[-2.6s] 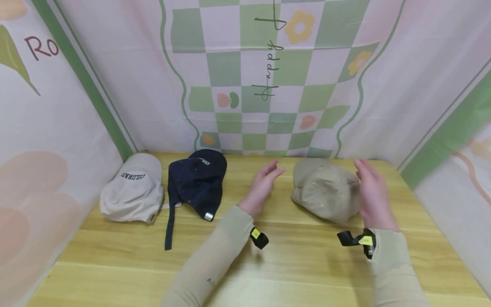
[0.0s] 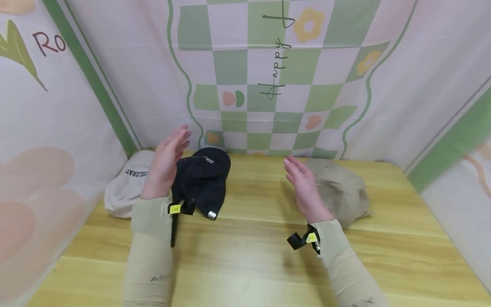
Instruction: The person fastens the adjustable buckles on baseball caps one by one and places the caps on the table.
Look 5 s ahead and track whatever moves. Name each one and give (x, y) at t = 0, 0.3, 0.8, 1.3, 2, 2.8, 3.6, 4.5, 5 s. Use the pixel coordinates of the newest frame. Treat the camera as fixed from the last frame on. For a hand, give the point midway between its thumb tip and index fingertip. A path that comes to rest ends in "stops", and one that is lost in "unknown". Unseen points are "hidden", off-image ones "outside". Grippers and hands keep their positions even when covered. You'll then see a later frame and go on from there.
navy blue baseball cap: (203, 180) (203, 180) (203, 180) (203, 180) (203, 180) (208, 181) (216, 179) (227, 171) (235, 164)
left hand: (196, 129) (184, 128) (172, 128) (173, 140) (191, 158) (190, 162) (202, 171) (210, 162) (214, 156)
right hand: (297, 159) (288, 160) (274, 161) (258, 172) (244, 183) (241, 185) (243, 184) (258, 176) (272, 166)

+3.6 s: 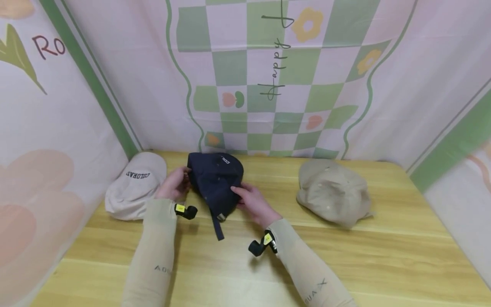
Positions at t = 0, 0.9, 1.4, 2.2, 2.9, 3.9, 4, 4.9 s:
navy blue baseball cap: (216, 181) (227, 172) (235, 165) (248, 158) (262, 160) (269, 158) (269, 157) (273, 149)
left hand: (202, 172) (210, 163) (214, 158) (232, 157) (241, 169) (248, 164) (248, 164) (252, 159)
right hand: (244, 185) (258, 177) (272, 167) (286, 160) (301, 161) (301, 165) (300, 167) (304, 170)

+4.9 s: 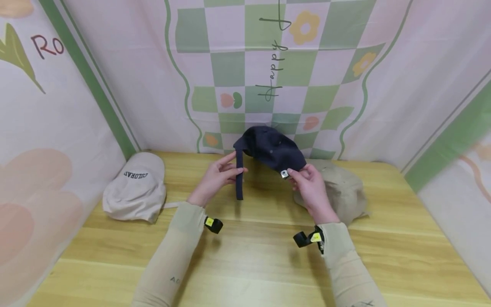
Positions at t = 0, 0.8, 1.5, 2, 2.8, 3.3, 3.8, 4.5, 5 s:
left hand: (250, 160) (249, 159) (251, 163) (253, 163) (260, 167) (261, 163) (260, 163) (265, 169) (263, 168)
right hand: (302, 170) (300, 169) (297, 168) (298, 170) (301, 169) (297, 173) (293, 176) stops

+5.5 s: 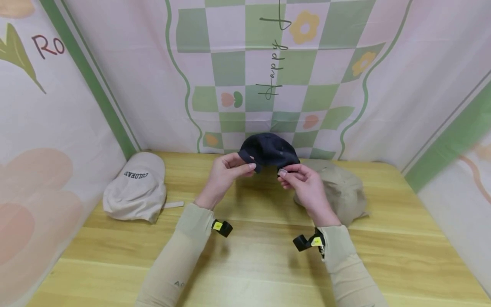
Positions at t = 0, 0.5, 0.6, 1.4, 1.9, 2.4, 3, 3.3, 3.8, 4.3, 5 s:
navy blue baseball cap: (269, 151) (265, 147) (264, 147) (259, 148) stops
right hand: (292, 172) (290, 168) (289, 168) (283, 168) (282, 167) stops

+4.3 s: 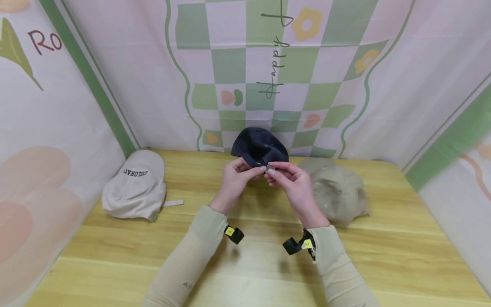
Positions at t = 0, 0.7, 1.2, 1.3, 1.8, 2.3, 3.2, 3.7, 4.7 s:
left hand: (271, 167) (269, 164) (273, 166) (272, 166) (272, 165) (275, 166) (256, 150) (250, 148) (250, 149)
right hand: (280, 167) (280, 167) (280, 166) (281, 166) (285, 169) (285, 168) (288, 170) (294, 170) (296, 171)

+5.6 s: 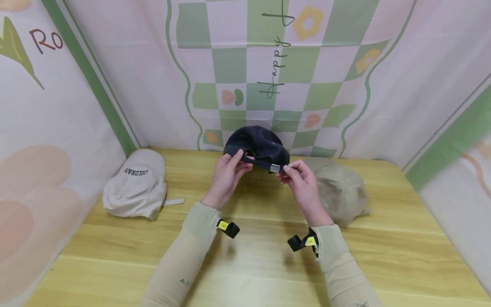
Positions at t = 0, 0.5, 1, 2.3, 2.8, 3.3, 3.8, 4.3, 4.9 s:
left hand: (253, 153) (258, 154) (261, 156) (264, 157) (264, 156) (263, 156) (263, 158) (259, 157) (255, 157)
right hand: (296, 168) (288, 170) (296, 170) (293, 171) (277, 176) (279, 170) (284, 166) (287, 166) (288, 163)

